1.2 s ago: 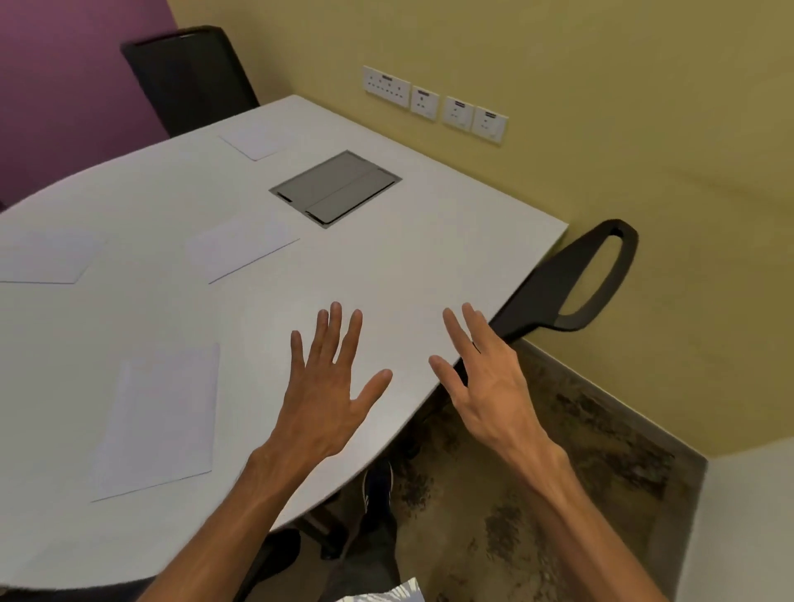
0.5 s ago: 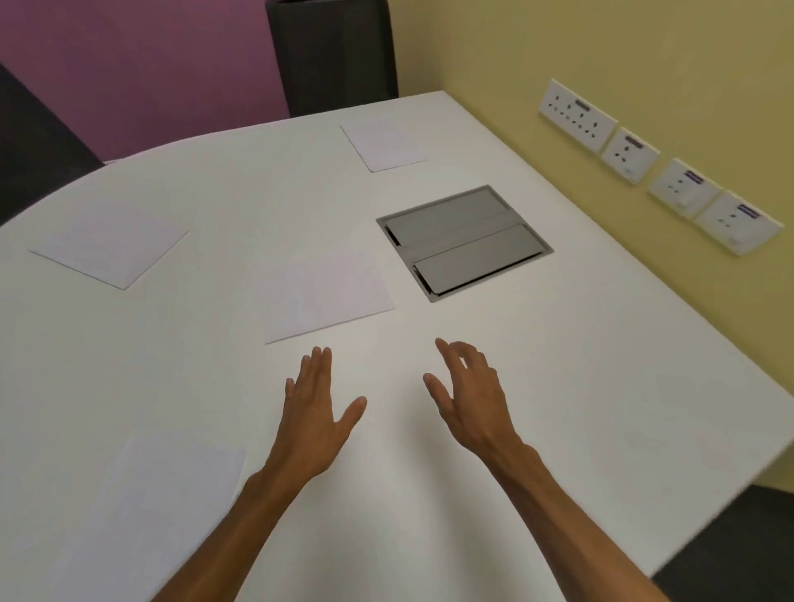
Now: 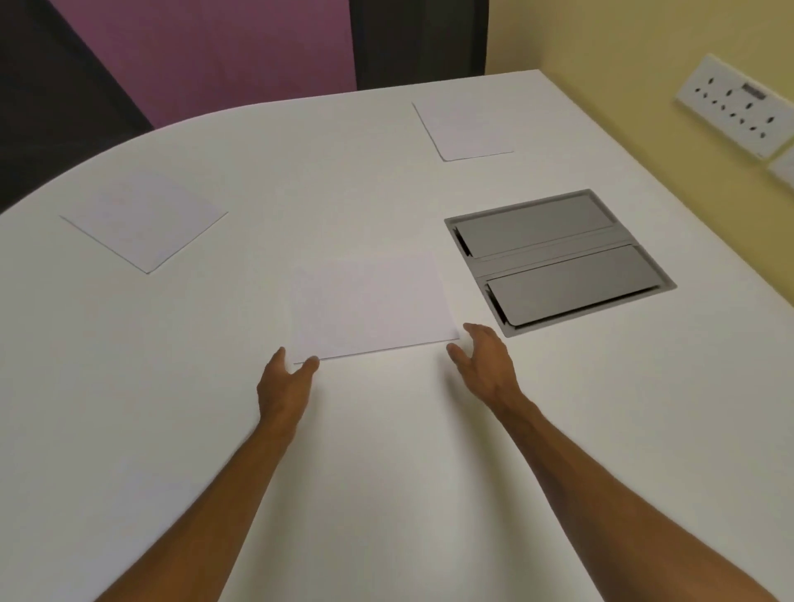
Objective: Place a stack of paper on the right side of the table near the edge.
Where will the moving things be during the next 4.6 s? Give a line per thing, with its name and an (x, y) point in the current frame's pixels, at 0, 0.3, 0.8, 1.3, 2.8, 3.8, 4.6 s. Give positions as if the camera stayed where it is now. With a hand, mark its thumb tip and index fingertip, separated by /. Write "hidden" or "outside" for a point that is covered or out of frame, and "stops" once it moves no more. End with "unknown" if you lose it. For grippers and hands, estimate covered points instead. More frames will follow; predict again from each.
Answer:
stack of white paper: (371, 303) (370, 303) (371, 305) (375, 314) (592, 471) (689, 554) (674, 542)
left hand: (314, 355)/(281, 348) (301, 342)/(283, 344) (299, 349)/(289, 349) (302, 352)/(295, 353) (535, 478)/(527, 464) (661, 574)/(629, 480) (651, 572)/(621, 483)
right hand: (452, 345)/(469, 327) (441, 325)/(457, 316) (447, 328)/(452, 322) (456, 341)/(458, 336) outside outside outside

